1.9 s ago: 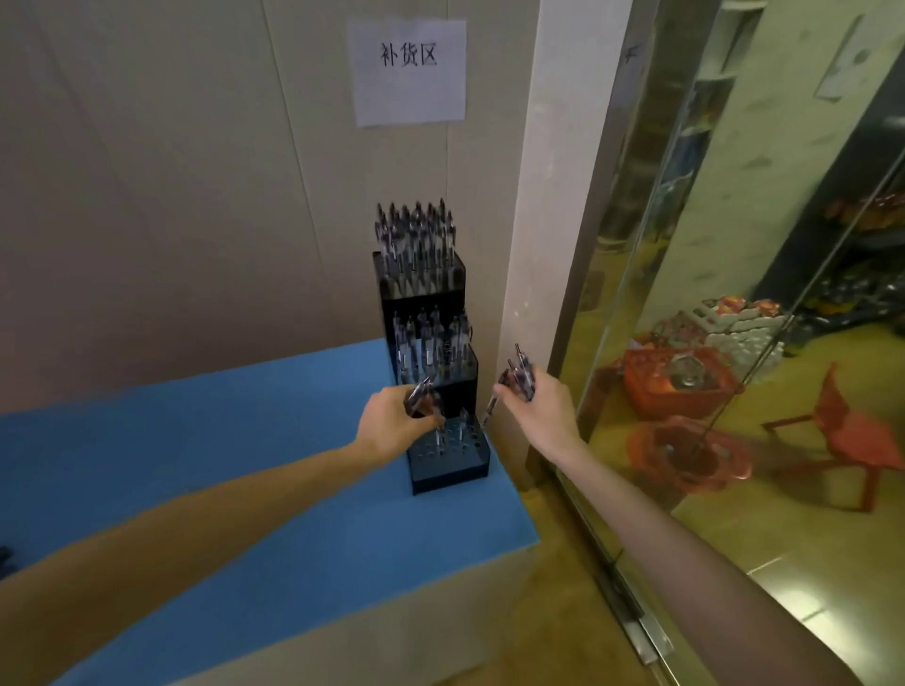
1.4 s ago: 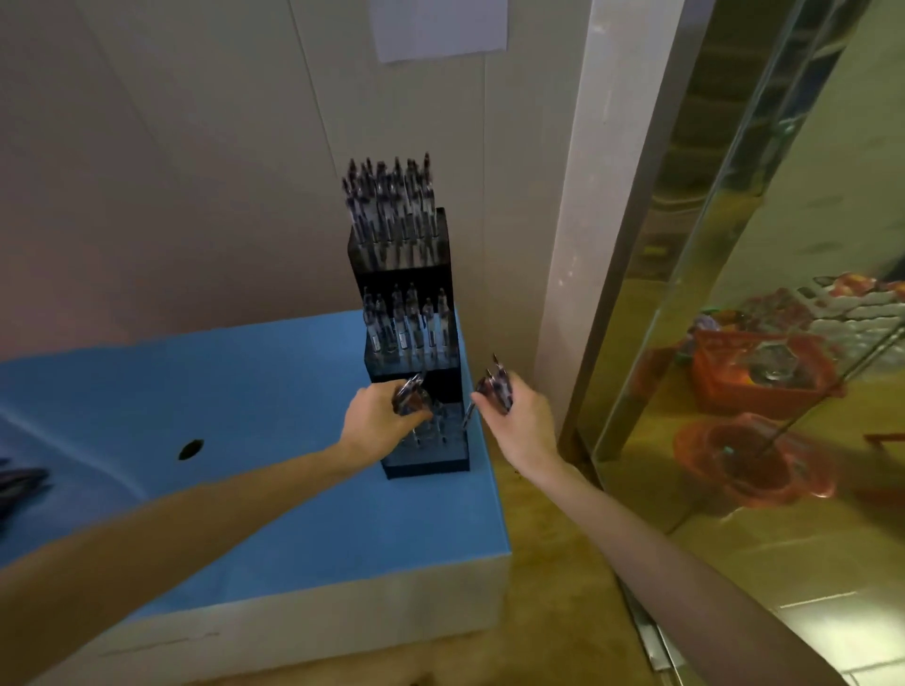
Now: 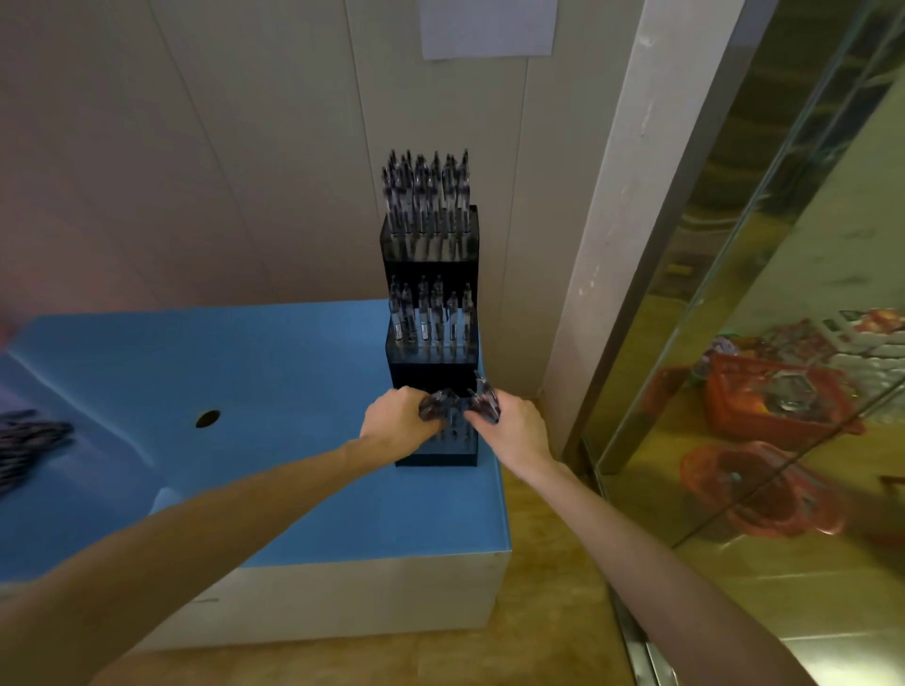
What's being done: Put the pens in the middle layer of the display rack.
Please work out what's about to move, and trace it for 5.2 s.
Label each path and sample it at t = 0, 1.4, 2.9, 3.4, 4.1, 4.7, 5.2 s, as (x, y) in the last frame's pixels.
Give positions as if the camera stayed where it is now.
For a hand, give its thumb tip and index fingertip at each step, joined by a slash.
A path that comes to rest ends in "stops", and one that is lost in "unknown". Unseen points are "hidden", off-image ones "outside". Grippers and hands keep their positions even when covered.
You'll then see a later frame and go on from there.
bunch of black and clear pens: (436, 407) (390, 376) (408, 390) (414, 406) (390, 363) (408, 387) (414, 412)
bunch of black and clear pens: (482, 405) (492, 388) (456, 394) (449, 402) (480, 356) (475, 386) (472, 410)
left hand: (436, 422)/(419, 428) (405, 367)/(399, 383) (428, 397)/(418, 396) (431, 417)/(418, 417) (396, 357)/(401, 373) (411, 386)/(417, 375) (414, 415)/(413, 413)
right hand: (464, 411)/(478, 417) (481, 376)/(479, 403) (445, 399)/(456, 411) (447, 402)/(456, 373) (476, 356)/(476, 350) (472, 384)/(475, 375) (475, 405)/(471, 406)

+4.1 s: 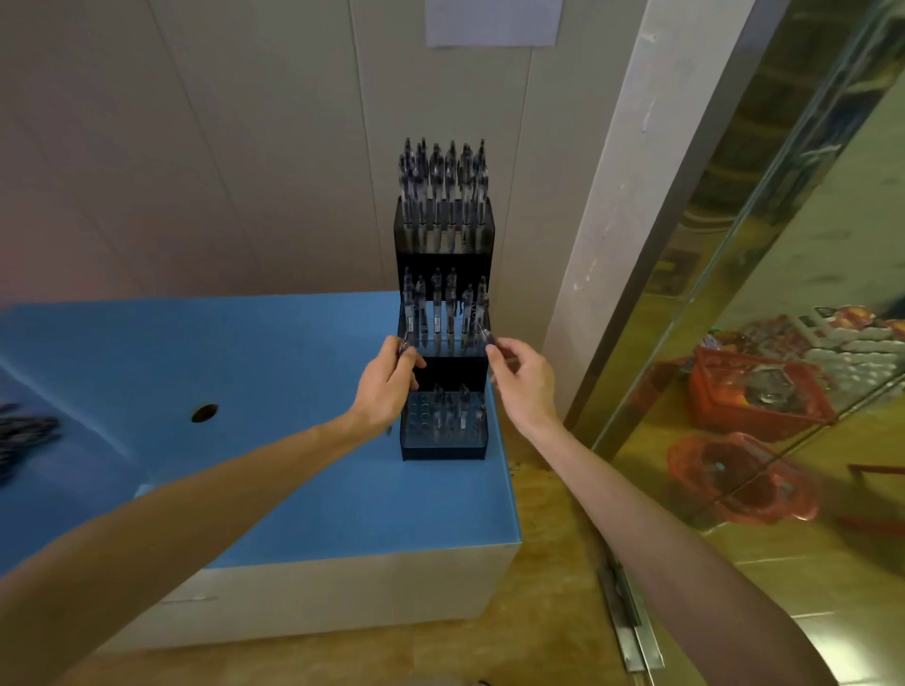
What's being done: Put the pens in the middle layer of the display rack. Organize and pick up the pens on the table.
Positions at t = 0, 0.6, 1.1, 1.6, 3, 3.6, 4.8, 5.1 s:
bunch of black and clear pens: (403, 356) (420, 380) (425, 406) (431, 405) hidden hidden hidden hidden
bunch of black and clear pens: (493, 349) (488, 379) (482, 403) (479, 401) hidden hidden hidden hidden
left hand: (410, 350)/(414, 366) (424, 380)/(429, 368) (425, 409)/(424, 407) (425, 408)/(424, 419) (10, 480)/outside outside outside outside
right hand: (491, 349)/(489, 343) (485, 377)/(486, 368) (485, 398)/(481, 399) (486, 400)/(485, 408) (153, 447)/(169, 389) outside/(3, 375) outside/(2, 396) outside/(8, 405)

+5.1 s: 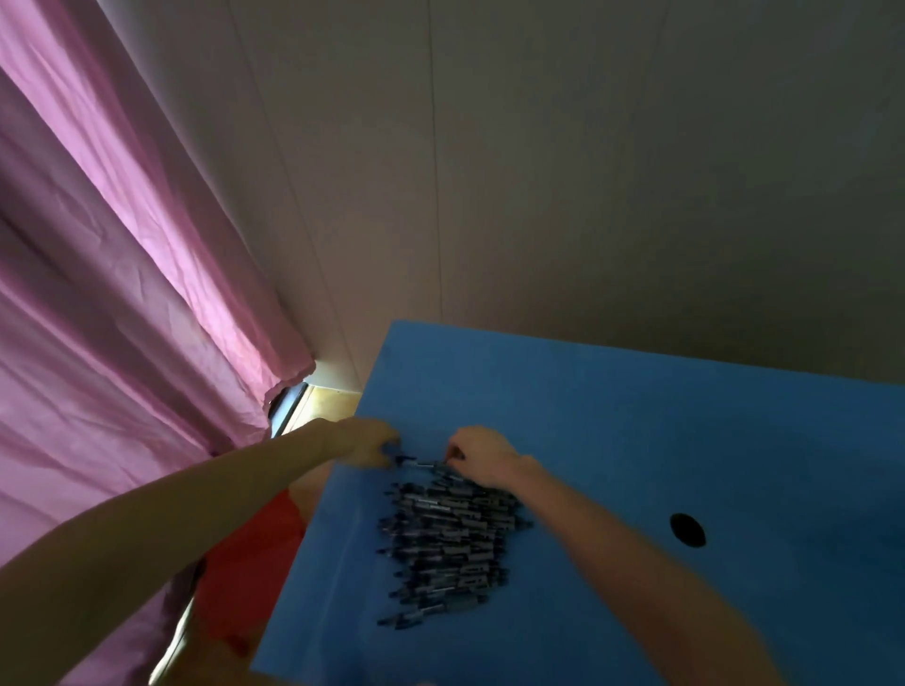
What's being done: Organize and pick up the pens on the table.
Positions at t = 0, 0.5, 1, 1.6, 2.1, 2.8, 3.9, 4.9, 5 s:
bunch of black and clear pens: (392, 451) (411, 450) (416, 454) (424, 463) (422, 467) (414, 482) (436, 485) (427, 479) (426, 478)
bunch of black and clear pens: (445, 460) (459, 469) (463, 471) (459, 469) (456, 469) (465, 444) (486, 454) stops
left hand: (391, 463)/(390, 449) (408, 462)/(405, 451) (412, 469)/(420, 449) (409, 486)/(425, 451) (408, 481)/(426, 456) (417, 498)/(417, 482) (418, 480)/(423, 473) (402, 486)/(410, 467) (400, 486)/(408, 465)
right hand: (454, 460)/(453, 461) (458, 474)/(460, 451) (476, 470)/(473, 470) (448, 482)/(460, 467) (454, 484)/(455, 457) (466, 453)/(475, 446) (489, 470)/(496, 455) stops

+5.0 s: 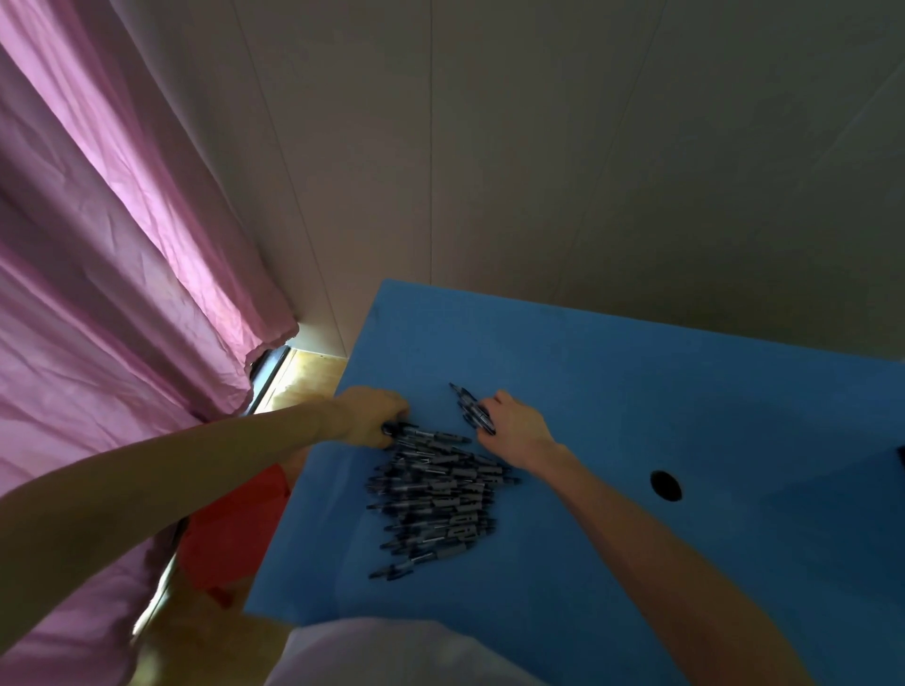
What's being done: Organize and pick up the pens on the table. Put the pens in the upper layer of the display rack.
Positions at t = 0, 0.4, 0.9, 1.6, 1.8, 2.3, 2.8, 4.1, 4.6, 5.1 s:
bunch of black and clear pens: (416, 433) (419, 433) (418, 434) (424, 388) (438, 390) (445, 397) (447, 387) (537, 312) (700, 293) outside
bunch of black and clear pens: (475, 412) (472, 414) (473, 416) (491, 398) (501, 397) (496, 394) (505, 389) (582, 336) (846, 333) outside
left hand: (390, 440)/(398, 421) (392, 443)/(386, 430) (392, 441)/(387, 431) (400, 378)/(405, 373) (416, 373)/(423, 372) (410, 367)/(447, 345) (456, 375)/(435, 345) (568, 289)/(543, 318) (769, 274)/(716, 291) outside
right hand: (478, 427)/(481, 409) (476, 429)/(488, 416) (474, 425)/(490, 418) (489, 404)/(501, 414) (502, 400)/(516, 412) (496, 388)/(512, 395) (502, 395)/(524, 394) (577, 316)/(568, 336) (834, 307)/(836, 316) outside

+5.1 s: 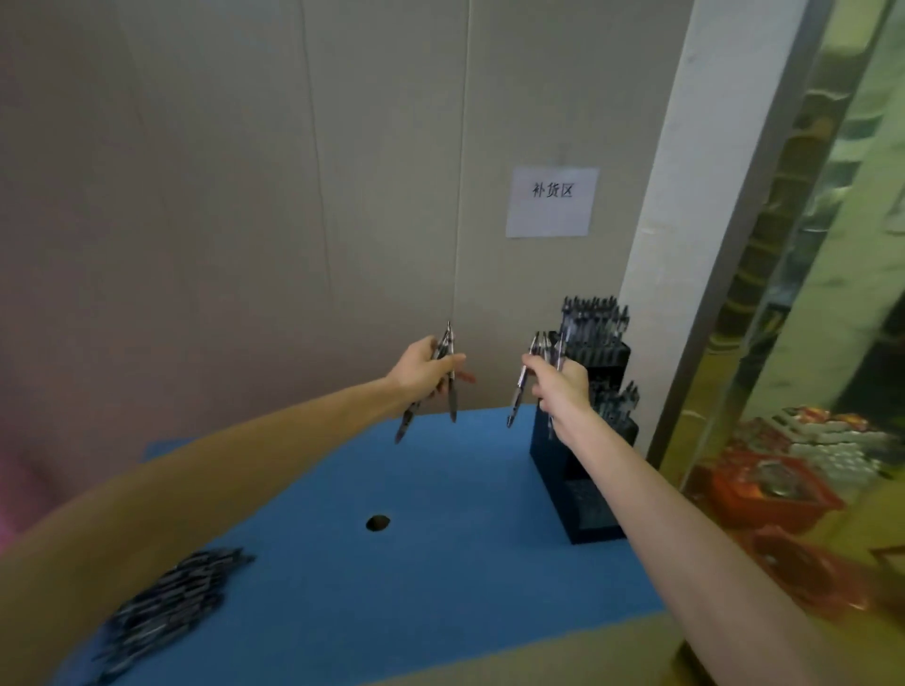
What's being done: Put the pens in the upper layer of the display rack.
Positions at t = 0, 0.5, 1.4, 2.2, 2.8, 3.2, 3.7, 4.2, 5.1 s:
bunch of black and clear pens: (436, 375) (586, 338) (610, 344) (600, 341) (594, 361) (594, 358) (597, 365) (588, 376) (591, 333)
bunch of black and clear pens: (542, 368) (744, 340) (659, 336) (633, 355) (625, 363) (621, 362) (617, 365) (616, 372) (648, 332)
left hand: (459, 355)/(452, 359) (615, 335)/(605, 336) (621, 351)/(611, 353) (611, 350)/(600, 352) (606, 376)/(596, 372) (603, 377)/(596, 374) (605, 386)/(589, 379) (597, 393)/(583, 391) (597, 329)/(603, 330)
right hand: (525, 359)/(530, 368) (727, 337)/(736, 337) (649, 332)/(655, 333) (627, 355)/(626, 352) (615, 366)/(623, 367) (614, 369)/(623, 372) (614, 377)/(627, 381) (611, 379)/(619, 383) (638, 326)/(652, 344)

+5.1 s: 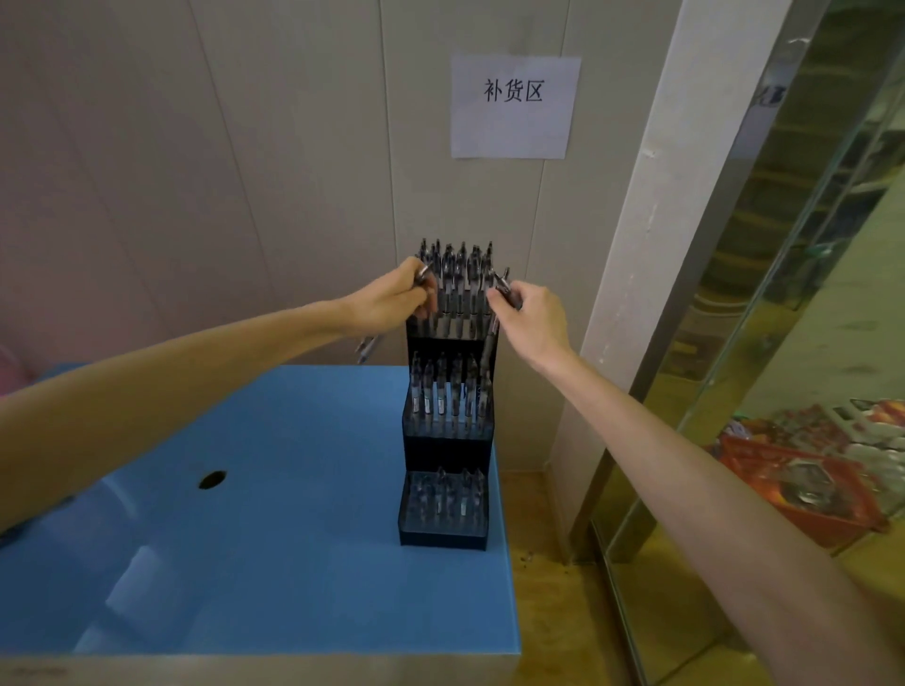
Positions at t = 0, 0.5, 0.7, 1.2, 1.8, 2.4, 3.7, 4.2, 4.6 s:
bunch of black and clear pens: (412, 296) (419, 279) (422, 270) (426, 319) (419, 337) (425, 338) (382, 440) (394, 474) (397, 477)
bunch of black and clear pens: (502, 300) (502, 286) (513, 289) (502, 321) (500, 330) (484, 339) (499, 398) (459, 429) (437, 433)
left hand: (422, 291)/(431, 292) (442, 272)/(426, 278) (442, 263)/(427, 269) (444, 322)/(435, 326) (438, 340)/(433, 343) (440, 338)/(413, 361) (396, 401)/(391, 430) (403, 447)/(404, 460) (402, 466)/(406, 461)
right hand: (492, 289)/(502, 318) (488, 280)/(493, 291) (502, 276)/(504, 297) (488, 314)/(487, 315) (486, 325)/(484, 328) (476, 343)/(488, 364) (494, 373)/(485, 396) (455, 394)/(454, 391) (439, 412)/(443, 408)

